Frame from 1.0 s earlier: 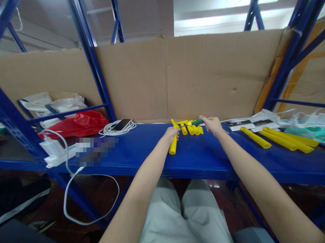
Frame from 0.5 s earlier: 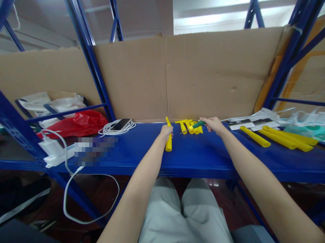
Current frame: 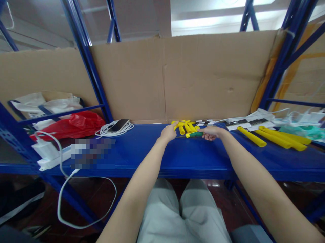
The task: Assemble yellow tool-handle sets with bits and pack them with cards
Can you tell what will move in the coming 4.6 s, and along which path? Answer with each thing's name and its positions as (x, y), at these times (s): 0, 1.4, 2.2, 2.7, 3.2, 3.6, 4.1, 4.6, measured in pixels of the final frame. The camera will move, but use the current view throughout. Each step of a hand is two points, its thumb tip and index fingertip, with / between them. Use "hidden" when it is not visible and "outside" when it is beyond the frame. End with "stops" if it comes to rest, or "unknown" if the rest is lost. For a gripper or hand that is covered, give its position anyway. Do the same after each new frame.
yellow T-shaped scraper handle: (172, 130) (171, 138) (171, 137) (171, 137) (171, 137) (171, 137) (176, 134) (177, 134)
thin metal blade: hidden (199, 125) (186, 129) (186, 129) (186, 128) (186, 126) hidden hidden
left hand: (175, 132)/(178, 122) (178, 137)/(185, 129) (179, 135)/(186, 128) (179, 136)/(186, 129) (179, 136)/(186, 128) (179, 134)/(184, 126) (179, 133)/(184, 122) (180, 133)/(186, 123)
right hand: (195, 129)/(201, 137) (199, 128)/(197, 129) (188, 131)/(188, 133) (189, 131)/(188, 134) (187, 130)/(187, 127) (188, 127)/(188, 125) (190, 126)/(188, 122) (192, 122)/(190, 120)

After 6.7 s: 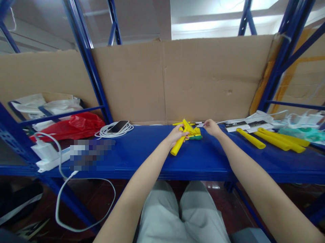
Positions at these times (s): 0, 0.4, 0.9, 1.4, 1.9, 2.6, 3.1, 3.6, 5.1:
green and yellow screwdriver: (192, 138) (192, 138) (192, 138) (192, 138) (192, 138) (192, 138) (192, 137) (195, 127) (197, 119)
left hand: (190, 133)/(185, 124) (190, 134)/(187, 125) (190, 135)/(188, 126) (189, 133)/(188, 124) (191, 135)/(189, 126) (187, 130)/(185, 122) (183, 131)/(180, 124) (184, 133)/(182, 127) (183, 134)/(180, 128)
right hand: (205, 127)/(203, 125) (188, 125)/(191, 124) (188, 125)/(190, 124) (188, 123)/(189, 120) (188, 125)/(189, 124) (190, 122)/(192, 123) (195, 141)/(195, 137) (194, 125)/(197, 125) (200, 113)/(202, 115)

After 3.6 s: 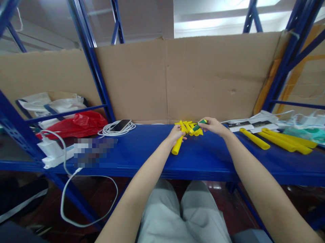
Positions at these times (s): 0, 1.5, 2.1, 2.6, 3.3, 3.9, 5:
green and yellow screwdriver: (198, 126) (199, 119) (199, 118) (198, 118) (198, 118) (193, 118) (197, 116)
left hand: (186, 133)/(184, 126) (185, 133)/(183, 127) (184, 132)/(182, 126) (184, 132)/(181, 125) (181, 130)/(179, 121) (178, 128)/(175, 120) (181, 129)/(178, 121)
right hand: (196, 124)/(199, 125) (203, 112)/(205, 115) (201, 113)/(204, 114) (205, 109)/(201, 113) (206, 108)/(203, 114) (200, 111)/(201, 119) (207, 108)/(203, 113)

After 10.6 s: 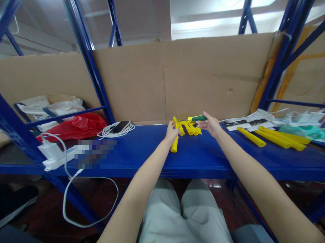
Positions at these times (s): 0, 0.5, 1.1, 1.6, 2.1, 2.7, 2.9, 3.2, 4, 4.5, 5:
yellow T-shaped scraper handle: (175, 138) (175, 138) (175, 138) (175, 138) (175, 137) (182, 138) stops
green and yellow screwdriver: (195, 119) (194, 117) (195, 119) (196, 119) (196, 126) (196, 136) stops
black and white card sleeve: hidden hidden hidden hidden hidden hidden hidden (207, 123) (207, 123) (204, 124) (201, 116)
left hand: (179, 129)/(176, 121) (179, 129)/(176, 121) (179, 129)/(176, 121) (179, 129)/(176, 120) (178, 131)/(177, 121) (185, 134)/(180, 124) (185, 134)/(181, 124) (185, 135)/(182, 125) (180, 132)/(182, 126) (180, 132)/(182, 126) (179, 130)/(181, 126)
right hand: (203, 111)/(200, 117) (201, 112)/(200, 115) (200, 113)/(199, 119) (203, 113)/(201, 119) (200, 120)/(198, 124) (198, 131)/(204, 136) (198, 132)/(205, 138) (197, 132)/(204, 138) (208, 126)/(207, 122) (204, 125)/(203, 121) (206, 119)/(206, 115)

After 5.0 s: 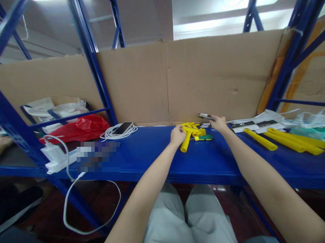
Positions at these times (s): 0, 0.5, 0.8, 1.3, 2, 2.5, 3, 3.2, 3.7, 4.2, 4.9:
black and white card sleeve: (206, 117) (190, 122) (186, 123) (171, 133) (173, 126) (185, 121) (189, 121) (189, 121) (189, 125) (184, 120) (188, 116)
left hand: (182, 132)/(184, 127) (183, 122)/(184, 124) (179, 123)/(182, 125) (172, 132)/(167, 127) (176, 127)/(170, 126) (183, 121)/(181, 123) (188, 122)/(186, 122) (185, 124)/(180, 120) (181, 124)/(181, 123) (176, 122)/(176, 123) (188, 132)/(185, 132)
right hand: (210, 120)/(211, 115) (196, 124)/(193, 119) (193, 126)/(189, 122) (194, 129)/(191, 129) (193, 129)/(189, 129) (187, 132)/(183, 131) (188, 129)/(189, 129) (190, 127)/(189, 127) (192, 126)/(190, 124) (192, 125)/(193, 123) (195, 121)/(195, 122)

